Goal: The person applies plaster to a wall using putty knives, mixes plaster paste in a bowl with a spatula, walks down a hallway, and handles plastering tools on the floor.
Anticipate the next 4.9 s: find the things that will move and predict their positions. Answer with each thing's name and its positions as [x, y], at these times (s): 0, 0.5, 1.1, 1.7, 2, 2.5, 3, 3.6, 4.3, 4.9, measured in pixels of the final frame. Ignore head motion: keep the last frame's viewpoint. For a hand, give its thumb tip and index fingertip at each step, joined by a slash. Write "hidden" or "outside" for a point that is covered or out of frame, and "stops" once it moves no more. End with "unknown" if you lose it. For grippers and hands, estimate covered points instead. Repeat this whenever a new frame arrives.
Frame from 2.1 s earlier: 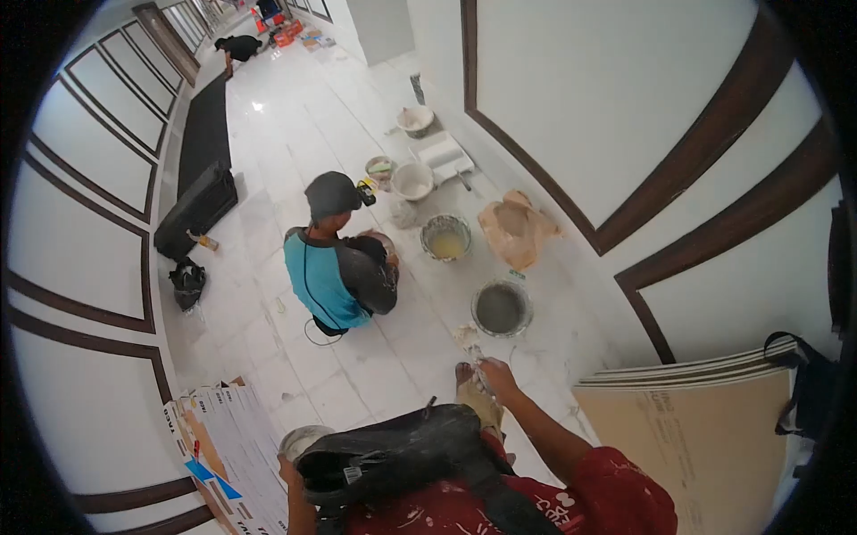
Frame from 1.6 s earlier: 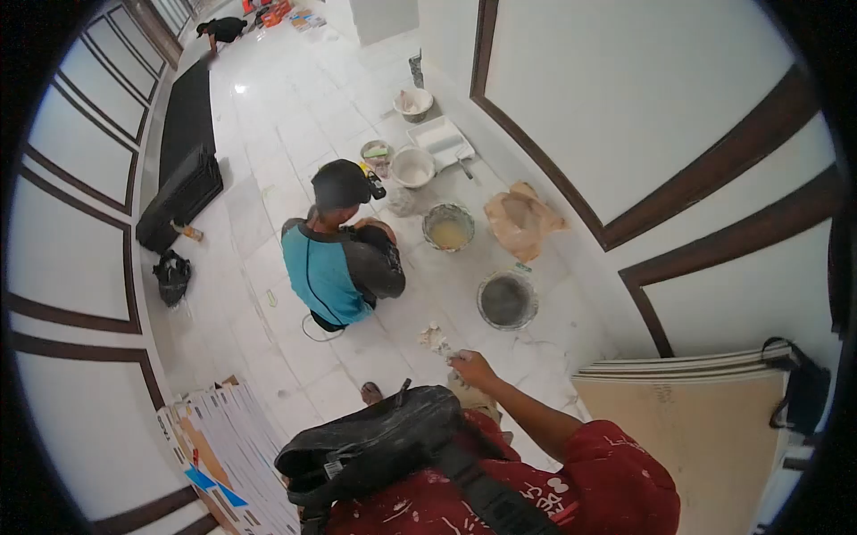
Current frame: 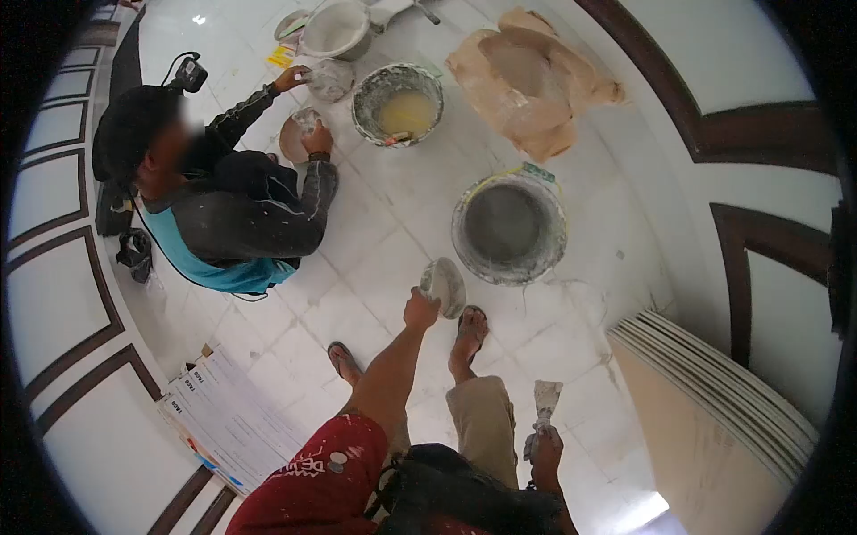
plaster-covered putty knife: [544, 409] [539, 409] [313, 410] [135, 397] [116, 328] [44, 267] [74, 180] hidden hidden [100, 106]
left hand: [440, 300]/[417, 290] [437, 317]/[431, 310] [251, 467]/[257, 464] [208, 470]/[212, 467] [206, 462]/[211, 461] [134, 360]/[142, 358] [91, 267]/[93, 271] [96, 180]/[99, 180] [115, 79]/[118, 77] [144, 15]/[147, 17]
right hand: [543, 427]/[535, 429] [537, 427]/[529, 426] [320, 427]/[328, 419] [144, 415]/[150, 409] [126, 348]/[130, 341] [44, 274]/[49, 275] [74, 200]/[79, 196] [78, 92]/[87, 89] unknown

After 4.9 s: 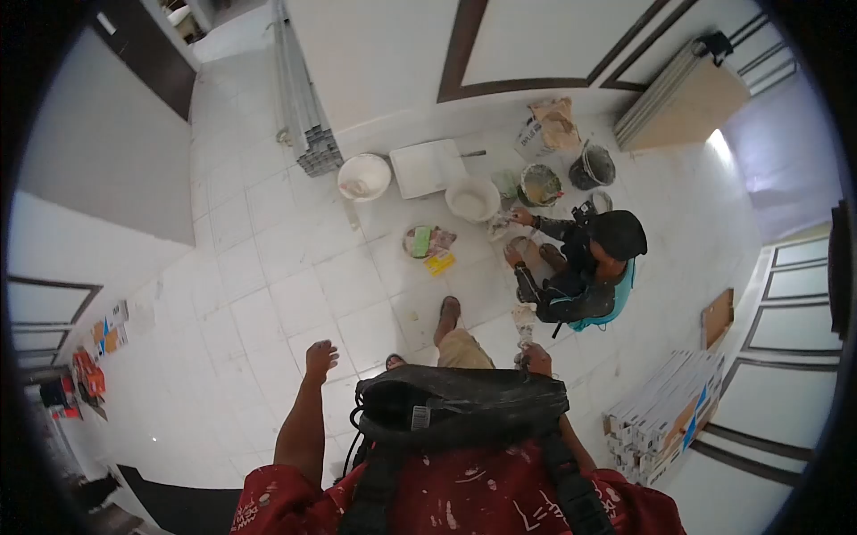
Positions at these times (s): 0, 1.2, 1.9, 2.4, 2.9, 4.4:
plaster-covered putty knife: [525, 330] [492, 244] [488, 240] [490, 243] [497, 246] [491, 236]
left hand: [326, 342]/[331, 342] [472, 229]/[471, 231] [476, 220]/[476, 220] [481, 227]/[478, 228] [501, 225]/[501, 217] [486, 228]/[486, 230]
right hand: [520, 348]/[518, 347] [493, 249]/[497, 250] [490, 245]/[494, 247] [494, 248]/[496, 251] [500, 250]/[504, 253] [491, 241]/[493, 243]

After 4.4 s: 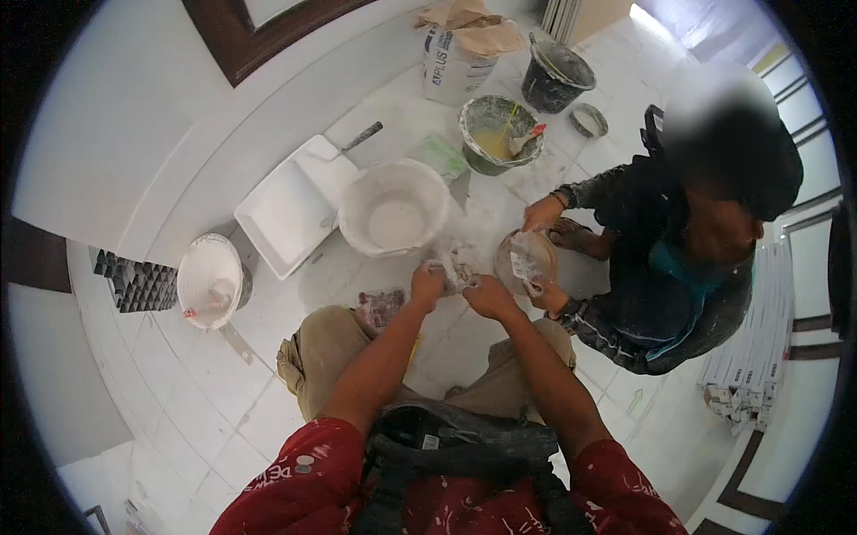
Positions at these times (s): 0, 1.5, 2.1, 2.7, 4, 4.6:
plaster-covered putty knife: [462, 277] [459, 280] [461, 277] [470, 276] [338, 252] [260, 259]
green sandpaper sheet: [342, 309] [342, 309] [342, 309] [342, 309] [342, 309] [338, 336]
left hand: [445, 265]/[447, 266] [445, 262]/[442, 270] [442, 266]/[442, 271] [423, 265]/[416, 269] [336, 258]/[345, 260] [268, 280]/[281, 277]
right hand: [467, 289]/[472, 285] [465, 292]/[469, 300] [472, 288]/[474, 293] [479, 292]/[491, 272] [378, 288]/[380, 271] [345, 327]/[353, 316]

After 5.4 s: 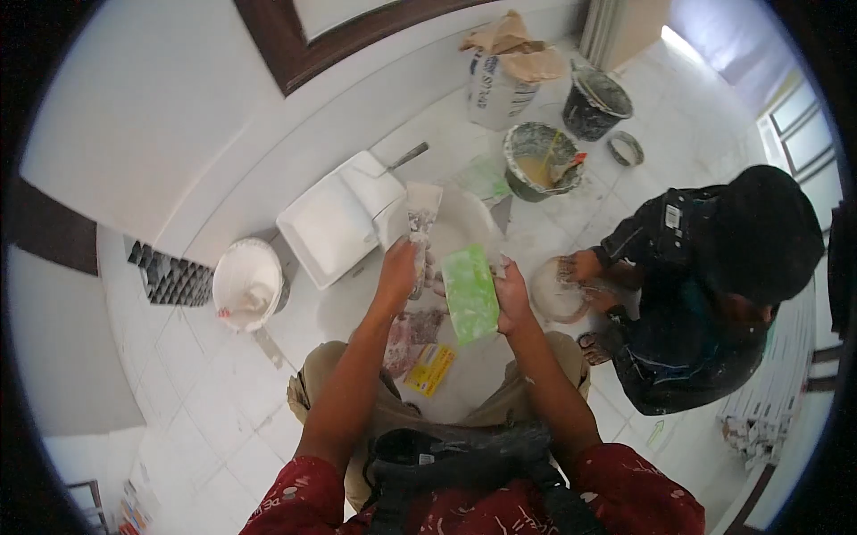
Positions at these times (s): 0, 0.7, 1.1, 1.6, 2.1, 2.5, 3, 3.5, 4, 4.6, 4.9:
plaster-covered putty knife: [420, 230] [445, 268] [456, 279] [462, 287] [483, 286] [493, 290] [493, 285] [482, 278] stops
green sandpaper sheet: [470, 293] [503, 264] [469, 274] [478, 272] [506, 271] [519, 279] [518, 276] [501, 273] [506, 273] [503, 279] [516, 271]
left hand: [417, 242]/[427, 249] [446, 276]/[445, 253] [462, 287]/[466, 259] [471, 303]/[471, 263] [485, 311]/[485, 277] [493, 312]/[492, 279] [494, 306]/[496, 273] [485, 296]/[486, 263] [485, 297]/[484, 262] [481, 297]/[485, 265] [484, 300]/[484, 276]
right hand: [495, 260]/[457, 264] [513, 262]/[516, 254] [470, 295]/[472, 267] [477, 277]/[483, 256] [500, 278]/[506, 261] [514, 276]/[514, 267] [510, 282]/[512, 270] [500, 283]/[505, 264] [500, 278]/[503, 263] [500, 274]/[502, 261] [509, 272]/[512, 261]

